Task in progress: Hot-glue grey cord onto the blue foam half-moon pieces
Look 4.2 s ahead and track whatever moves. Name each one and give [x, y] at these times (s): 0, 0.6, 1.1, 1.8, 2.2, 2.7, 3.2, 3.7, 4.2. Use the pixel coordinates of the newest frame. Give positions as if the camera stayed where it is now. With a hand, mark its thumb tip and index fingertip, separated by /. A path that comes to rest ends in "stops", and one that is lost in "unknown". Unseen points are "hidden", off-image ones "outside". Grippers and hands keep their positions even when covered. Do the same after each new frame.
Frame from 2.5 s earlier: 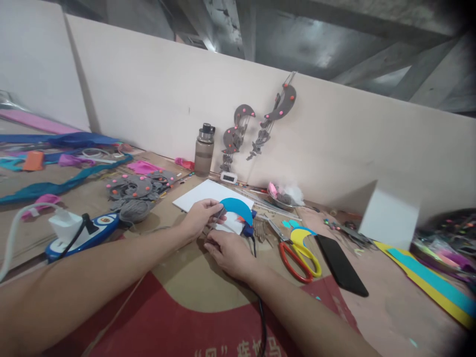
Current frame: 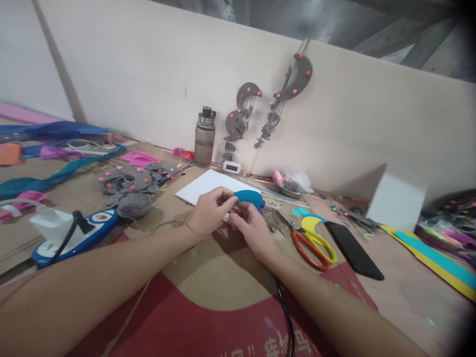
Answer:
grey cord: [226, 233] [231, 228] [216, 240] [230, 233] [231, 232] [233, 235] stops
left hand: [238, 200]/[237, 201] [232, 193]/[229, 195] [233, 193]/[228, 197] [234, 197]/[231, 199] stops
right hand: [232, 213]/[234, 207] [238, 212]/[236, 216] [221, 237]/[222, 240] [233, 215]/[238, 204] [230, 217]/[232, 206] [237, 211]/[234, 210] [239, 210]/[237, 209] [234, 212]/[231, 211] [239, 211]/[237, 215]

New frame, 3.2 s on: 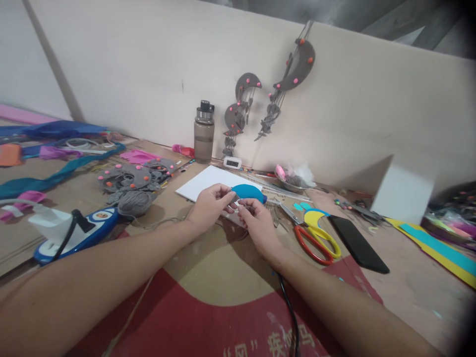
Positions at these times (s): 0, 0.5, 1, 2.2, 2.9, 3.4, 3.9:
right hand: [239, 206]/[237, 204] [234, 208]/[232, 207] [240, 206]/[237, 210] [235, 211]/[231, 211] [236, 210]/[236, 216] [236, 215]/[238, 217] [240, 217]/[240, 217]

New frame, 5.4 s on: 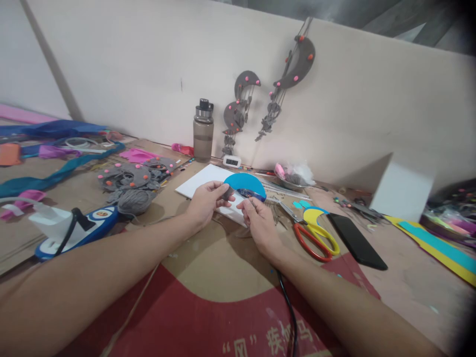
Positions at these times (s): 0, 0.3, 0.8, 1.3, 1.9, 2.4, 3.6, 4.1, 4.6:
blue foam half-moon: [246, 182] [244, 180] [242, 179] [237, 173] [241, 177] [242, 177] [238, 177] [229, 175] [235, 174]
blue hot glue gun: [253, 196] [253, 196] [253, 196] [253, 196] [250, 195] [278, 164] [284, 168] [255, 187] [250, 190]
grey cord: [237, 234] [226, 212] [213, 226] [209, 232] stops
left hand: [229, 185]/[229, 190] [228, 183]/[226, 188] [227, 183]/[226, 188] [222, 179]/[222, 182] [225, 182]/[224, 186] [226, 182]/[226, 188] [225, 182]/[224, 186] stops
right hand: [245, 200]/[239, 210] [224, 227]/[225, 235] [209, 269]/[219, 254] [240, 208]/[239, 212] [253, 205]/[258, 198] [275, 184]/[283, 179] [269, 185]/[275, 175] [248, 201]/[249, 195] [245, 203]/[249, 193]

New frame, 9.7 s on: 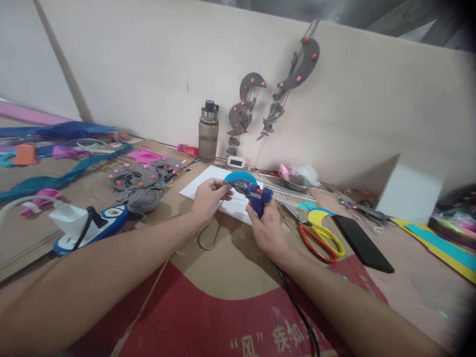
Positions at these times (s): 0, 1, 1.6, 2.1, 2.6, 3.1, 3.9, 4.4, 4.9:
blue foam half-moon: [241, 177] [239, 175] [237, 174] [236, 173] [237, 171] [247, 173] [251, 179] [257, 186] [257, 185]
grey cord: [216, 234] [217, 233] [217, 233] [217, 233] [217, 233] [218, 233] [216, 235] [230, 259] [228, 251]
left hand: [232, 186]/[228, 186] [231, 185]/[227, 185] [230, 183]/[225, 183] [229, 182]/[224, 182] [228, 181]/[223, 180] [233, 181]/[231, 181] [236, 186]/[233, 184] [243, 190]/[240, 190] [243, 189]/[239, 191]

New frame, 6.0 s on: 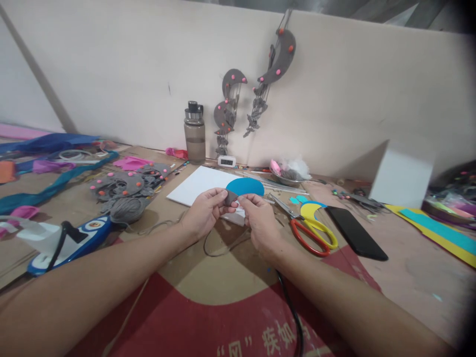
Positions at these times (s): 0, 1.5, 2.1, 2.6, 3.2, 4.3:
blue foam half-moon: [246, 185] [220, 179] [223, 178] stops
left hand: [229, 193]/[230, 196] [234, 198]/[228, 199] stops

